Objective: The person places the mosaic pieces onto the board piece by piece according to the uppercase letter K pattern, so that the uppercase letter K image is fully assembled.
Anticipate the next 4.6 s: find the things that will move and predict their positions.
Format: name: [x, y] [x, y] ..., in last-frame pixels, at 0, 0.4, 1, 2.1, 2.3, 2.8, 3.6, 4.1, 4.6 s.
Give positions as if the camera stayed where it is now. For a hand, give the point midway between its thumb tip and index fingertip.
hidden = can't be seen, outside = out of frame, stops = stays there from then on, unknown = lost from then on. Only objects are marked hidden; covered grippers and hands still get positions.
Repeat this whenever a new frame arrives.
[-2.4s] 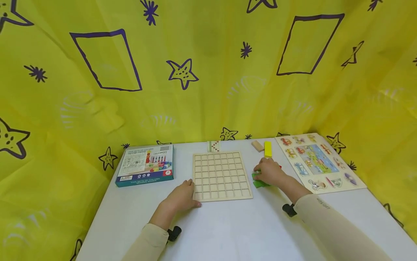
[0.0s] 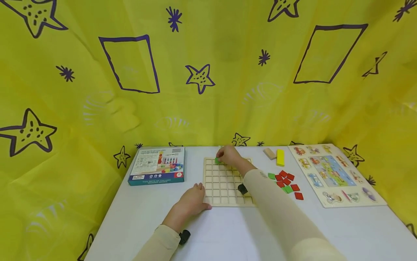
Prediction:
green square mosaic tile: [272, 176] [272, 176] [272, 176] [272, 176] [272, 176] [272, 176] [266, 168] [250, 153] [234, 152]
right hand: [220, 160] [217, 160] [217, 160] [257, 161] [267, 168] [273, 177] [268, 168] [252, 153] [236, 152]

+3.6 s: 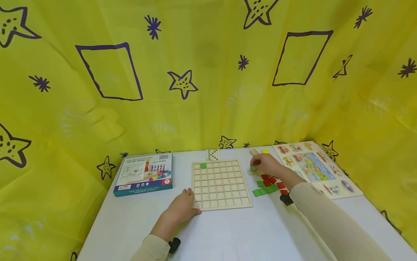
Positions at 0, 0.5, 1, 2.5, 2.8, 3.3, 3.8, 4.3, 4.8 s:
green square mosaic tile: [253, 168] [236, 154] [221, 155] [203, 171] stops
right hand: [255, 168] [239, 154] [223, 154] [204, 170] [205, 170] [205, 170] [218, 165] [239, 171] [255, 180]

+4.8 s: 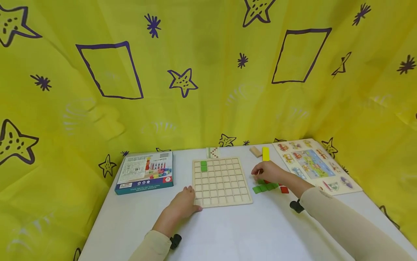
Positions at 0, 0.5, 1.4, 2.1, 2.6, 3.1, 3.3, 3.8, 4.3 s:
green square mosaic tile: [261, 182] [260, 181] [247, 170] [226, 163] [217, 165] [208, 170] [206, 172] [204, 174] [204, 175]
right hand: [256, 178] [263, 182] [250, 170] [229, 163] [219, 164] [211, 169] [209, 171] [206, 173] [207, 175]

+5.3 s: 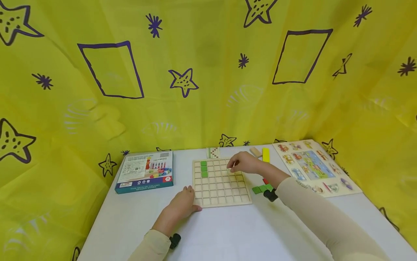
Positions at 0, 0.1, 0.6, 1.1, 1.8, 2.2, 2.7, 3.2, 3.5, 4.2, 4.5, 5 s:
green square mosaic tile: [257, 190] [257, 190] [257, 190] [256, 189] [249, 183] [239, 176] [227, 171] [215, 174] [209, 176] [205, 179] stops
right hand: [232, 170] [237, 172] [255, 186] [258, 192] [251, 182] [241, 175] [228, 170] [217, 173] [212, 175] [206, 179] stops

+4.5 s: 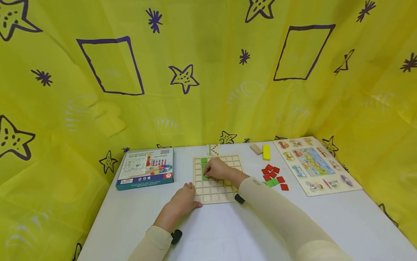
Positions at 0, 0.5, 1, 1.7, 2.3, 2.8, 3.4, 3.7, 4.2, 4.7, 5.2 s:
green square mosaic tile: [264, 185] [264, 185] [264, 185] [264, 185] [264, 185] [262, 185] [264, 186] [261, 185] [248, 175] [231, 173] [221, 174]
right hand: [207, 177] [207, 177] [212, 174] [242, 171] [259, 182] [263, 186] [264, 188] [263, 186] [250, 175] [233, 173] [224, 174]

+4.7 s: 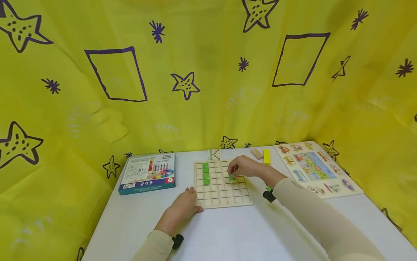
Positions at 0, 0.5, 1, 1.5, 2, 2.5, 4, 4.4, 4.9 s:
green square mosaic tile: [232, 177] [222, 178] [212, 181] [208, 187] stops
green square mosaic tile: [271, 188] [271, 188] [271, 188] [271, 188] [271, 188] hidden [271, 188] [269, 189] [256, 184]
right hand: [234, 177] [224, 178] [214, 181] [208, 186] [209, 188] [222, 180] [271, 192] [270, 191] [258, 184]

